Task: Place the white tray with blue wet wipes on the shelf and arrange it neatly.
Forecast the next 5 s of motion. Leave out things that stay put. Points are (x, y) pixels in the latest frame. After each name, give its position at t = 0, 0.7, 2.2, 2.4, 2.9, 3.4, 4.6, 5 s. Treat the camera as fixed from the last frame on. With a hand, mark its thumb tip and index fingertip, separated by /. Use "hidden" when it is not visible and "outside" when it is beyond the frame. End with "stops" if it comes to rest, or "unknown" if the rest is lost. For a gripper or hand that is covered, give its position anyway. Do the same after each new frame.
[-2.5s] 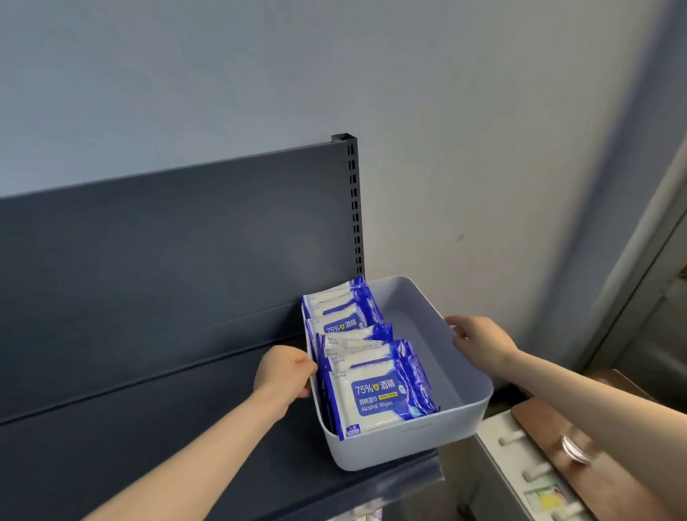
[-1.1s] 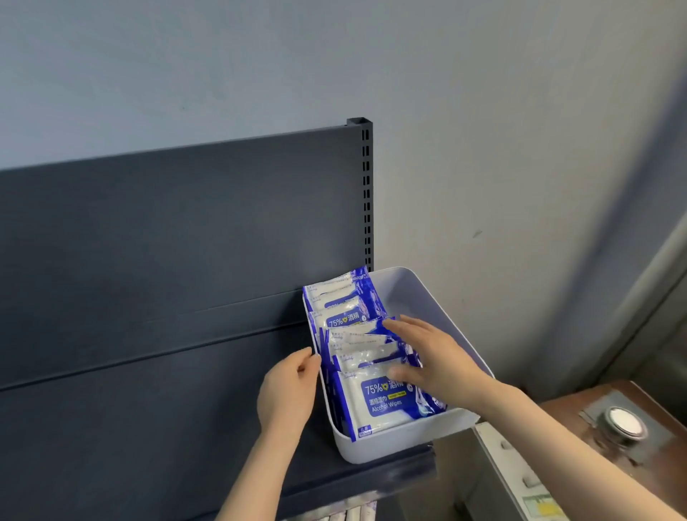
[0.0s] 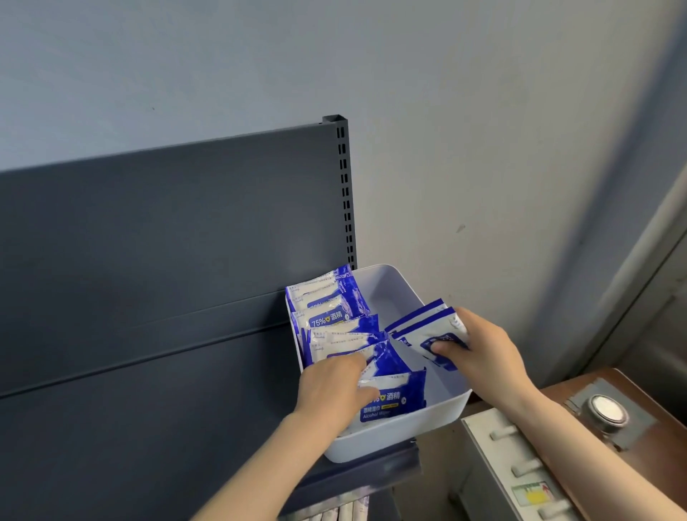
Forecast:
bunch of blue wipe packs: (432, 333) (336, 314) (228, 349) (227, 345) (234, 347) (238, 337) stops
bunch of blue wipe packs: (370, 361) (244, 345) (246, 320) (251, 318) stops
bunch of blue wipe packs: hidden (358, 374) (358, 374) (358, 374) (358, 374) (358, 374) (369, 360) (334, 322)
bunch of blue wipe packs: hidden hidden (335, 336) (335, 336) (335, 336) hidden (347, 338) (270, 288)
left hand: (382, 382)/(369, 365) (223, 340)/(211, 343) (213, 322)/(222, 302) (210, 347)/(202, 332) (237, 356)/(228, 334) (234, 359)/(220, 325) (341, 340)/(336, 331) (243, 294)/(233, 289)
right hand: (435, 341)/(436, 320) (342, 318)/(341, 308) (245, 347)/(244, 332) (242, 344)/(239, 324) (260, 344)/(250, 314) (296, 315)/(283, 296) (368, 358)/(362, 330) (345, 331)/(346, 305)

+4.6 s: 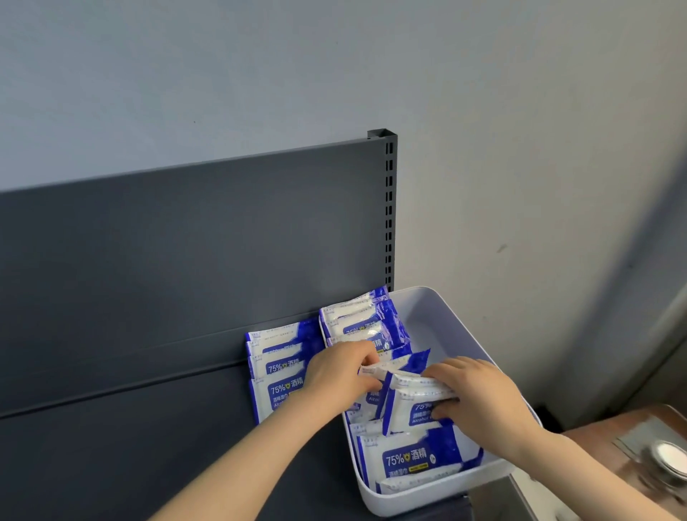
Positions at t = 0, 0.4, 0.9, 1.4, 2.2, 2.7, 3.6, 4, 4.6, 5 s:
bunch of blue wipe packs: (421, 403) (385, 360) (292, 410) (260, 438) (285, 414) (278, 409) (296, 417) stops
bunch of blue wipe packs: (389, 371) (306, 313) (285, 436) (280, 386) (279, 373) stops
bunch of blue wipe packs: hidden hidden hidden (375, 378) (375, 378) (375, 378) (376, 385) (394, 353) (437, 371) (424, 366)
bunch of blue wipe packs: hidden hidden hidden hidden hidden hidden (355, 336) (355, 336) (374, 336) (378, 310)
left hand: (384, 374)/(379, 364) (281, 320)/(271, 315) (272, 414)/(270, 412) (265, 388)/(270, 363) (251, 397)/(254, 390) (270, 402)/(252, 367) (320, 460)/(320, 414) (302, 373)/(307, 360) (375, 358)/(360, 314) (368, 324)/(350, 305)
right hand: (418, 400)/(410, 366) (393, 368)/(394, 338) (318, 417)/(304, 387) (277, 427)/(271, 402) (296, 407)/(294, 380) (298, 396)/(289, 373) (368, 380)/(366, 349) (403, 343)/(401, 323) (450, 368)/(442, 352) (440, 362)/(432, 345)

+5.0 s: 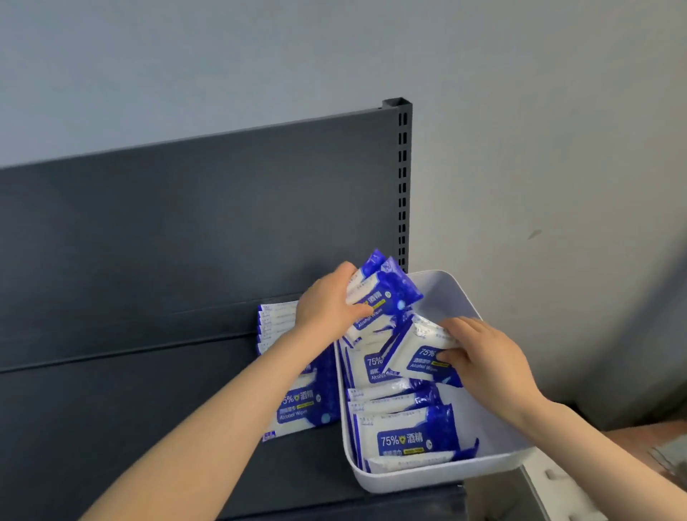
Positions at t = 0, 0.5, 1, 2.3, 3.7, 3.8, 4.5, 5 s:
bunch of blue wipe packs: (424, 352) (365, 326) (296, 367) (306, 435) (302, 459) stops
bunch of blue wipe packs: (381, 292) (284, 422) (288, 409) (285, 388) stops
bunch of blue wipe packs: (408, 436) (408, 436) (408, 436) (408, 436) (408, 436) (410, 449) (430, 394) (282, 347)
bunch of blue wipe packs: hidden hidden hidden (381, 393) (388, 398) (392, 393) (394, 335) (218, 316)
left hand: (371, 306)/(354, 286) (277, 429)/(280, 401) (293, 384)/(297, 375) (273, 447)/(254, 378) (384, 408)/(386, 383) (389, 409)/(384, 384) (387, 347)/(366, 334) (202, 319)/(197, 309)
right hand: (442, 350)/(435, 332) (379, 326)/(382, 309) (296, 354)/(291, 330) (293, 396)/(282, 365) (394, 426)/(386, 397) (400, 443)/(386, 407) (440, 385)/(424, 360) (293, 345)/(284, 324)

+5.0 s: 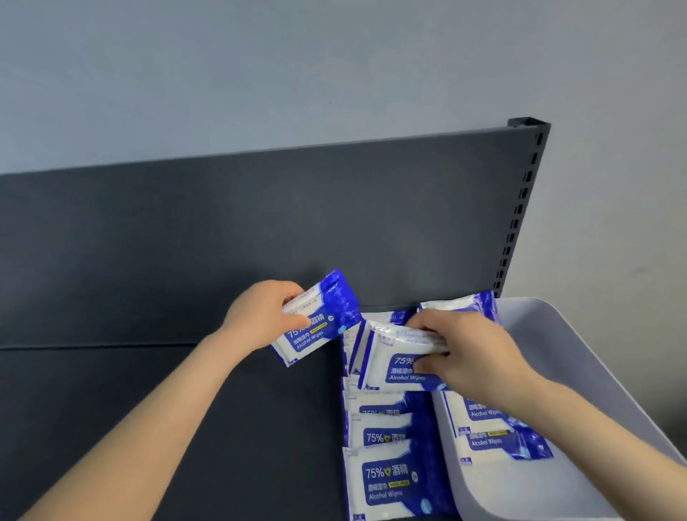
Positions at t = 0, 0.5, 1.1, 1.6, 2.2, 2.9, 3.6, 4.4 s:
bunch of blue wipe packs: (403, 359) (265, 389) (287, 368) (286, 375) (294, 359) stops
bunch of blue wipe packs: (318, 318) (294, 345) (305, 327) (299, 327) stops
bunch of blue wipe packs: (499, 440) (499, 440) (499, 440) (499, 440) (499, 440) (506, 468) (509, 451) (519, 380)
bunch of blue wipe packs: hidden (470, 388) (470, 388) (470, 388) (470, 388) (470, 388) (481, 391) (487, 336)
left hand: (306, 319)/(302, 309) (285, 345)/(290, 328) (277, 318)/(288, 301) (275, 374)/(267, 331) (287, 386)/(294, 377) (428, 339)/(442, 333) (478, 402)/(468, 355) (479, 339)/(476, 308)
right hand: (414, 359)/(405, 336) (283, 382)/(275, 365) (300, 359)/(299, 339) (290, 371)/(294, 329) (334, 349)/(328, 317) (499, 443)/(488, 417) (520, 438)/(497, 405) (551, 383)/(540, 360)

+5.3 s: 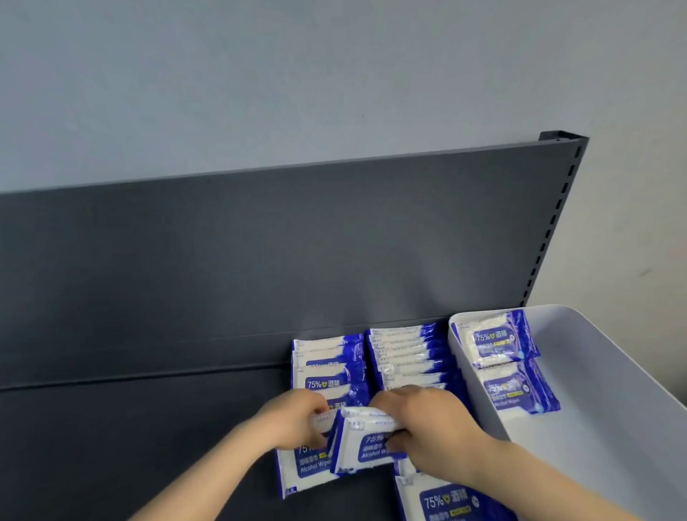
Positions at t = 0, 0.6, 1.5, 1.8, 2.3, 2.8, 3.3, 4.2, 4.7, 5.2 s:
bunch of blue wipe packs: (368, 438) (321, 446) (327, 456) (326, 466) (358, 462) stops
bunch of blue wipe packs: (311, 457) (334, 389) (333, 396) stops
bunch of blue wipe packs: (494, 338) (494, 338) (494, 338) (494, 338) (494, 338) (490, 343) (544, 400) (561, 429) (580, 397) (463, 367)
bunch of blue wipe packs: hidden hidden hidden hidden hidden hidden (498, 367) (517, 379) (517, 329) (344, 464)
left hand: (325, 441)/(326, 426) (327, 403)/(335, 379) (310, 409)/(313, 398) (314, 427)/(308, 415) (343, 417)/(338, 391) (476, 349)/(478, 334) (485, 336)/(492, 323) (507, 383)/(503, 352) (502, 338)/(490, 306) (336, 475)/(326, 445)
right hand: (385, 430)/(372, 405) (335, 443)/(323, 413) (332, 478)/(341, 416) (332, 483)/(349, 421) (441, 362)/(429, 342) (492, 356)/(477, 317) (534, 382)/(523, 368) (576, 423)/(545, 392) (592, 393)/(601, 375) (480, 361)/(477, 336)

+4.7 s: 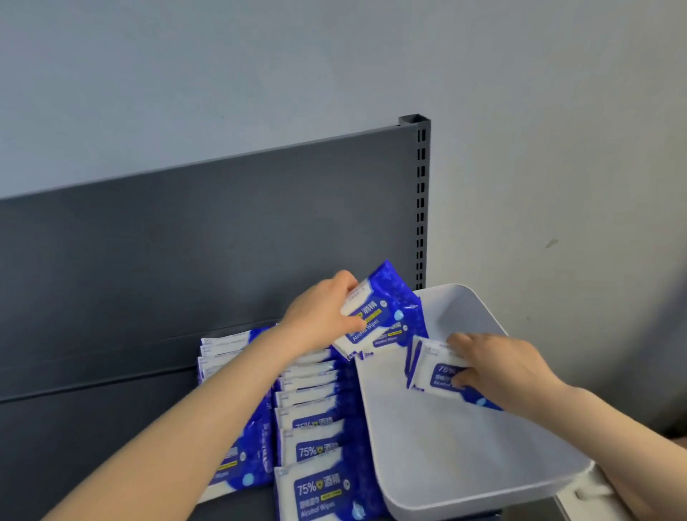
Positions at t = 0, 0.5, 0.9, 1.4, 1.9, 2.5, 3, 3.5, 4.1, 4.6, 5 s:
bunch of blue wipe packs: (451, 373) (322, 356) (269, 403) (230, 497) (235, 509) (235, 517) stops
bunch of blue wipe packs: (378, 314) (202, 460) (213, 455) (217, 431) (220, 437) (222, 444) stops
blue wipe pack: (389, 324) (389, 324) (389, 324) (389, 324) (389, 324) (389, 324) (389, 324) (388, 335) (319, 374) (263, 490) (317, 508)
blue wipe pack: hidden hidden hidden hidden hidden hidden hidden hidden (291, 401) outside outside
left hand: (363, 323)/(356, 293) (192, 470)/(189, 442) (207, 463)/(213, 436) (200, 449)/(213, 402) (190, 444)/(195, 417) (190, 430)/(190, 401) (250, 376)/(260, 356) (332, 331)/(333, 308) (282, 380)/(286, 363) outside/(243, 492) outside/(196, 503)
right hand: (450, 369)/(459, 350) (317, 349)/(320, 325) (249, 396)/(256, 375) (200, 502)/(208, 464) (215, 501)/(207, 450) (212, 514)/(213, 440) (375, 326)/(361, 309) (395, 326)/(388, 315) (320, 362)/(321, 346) (264, 478)/(268, 458) (324, 488)/(315, 473)

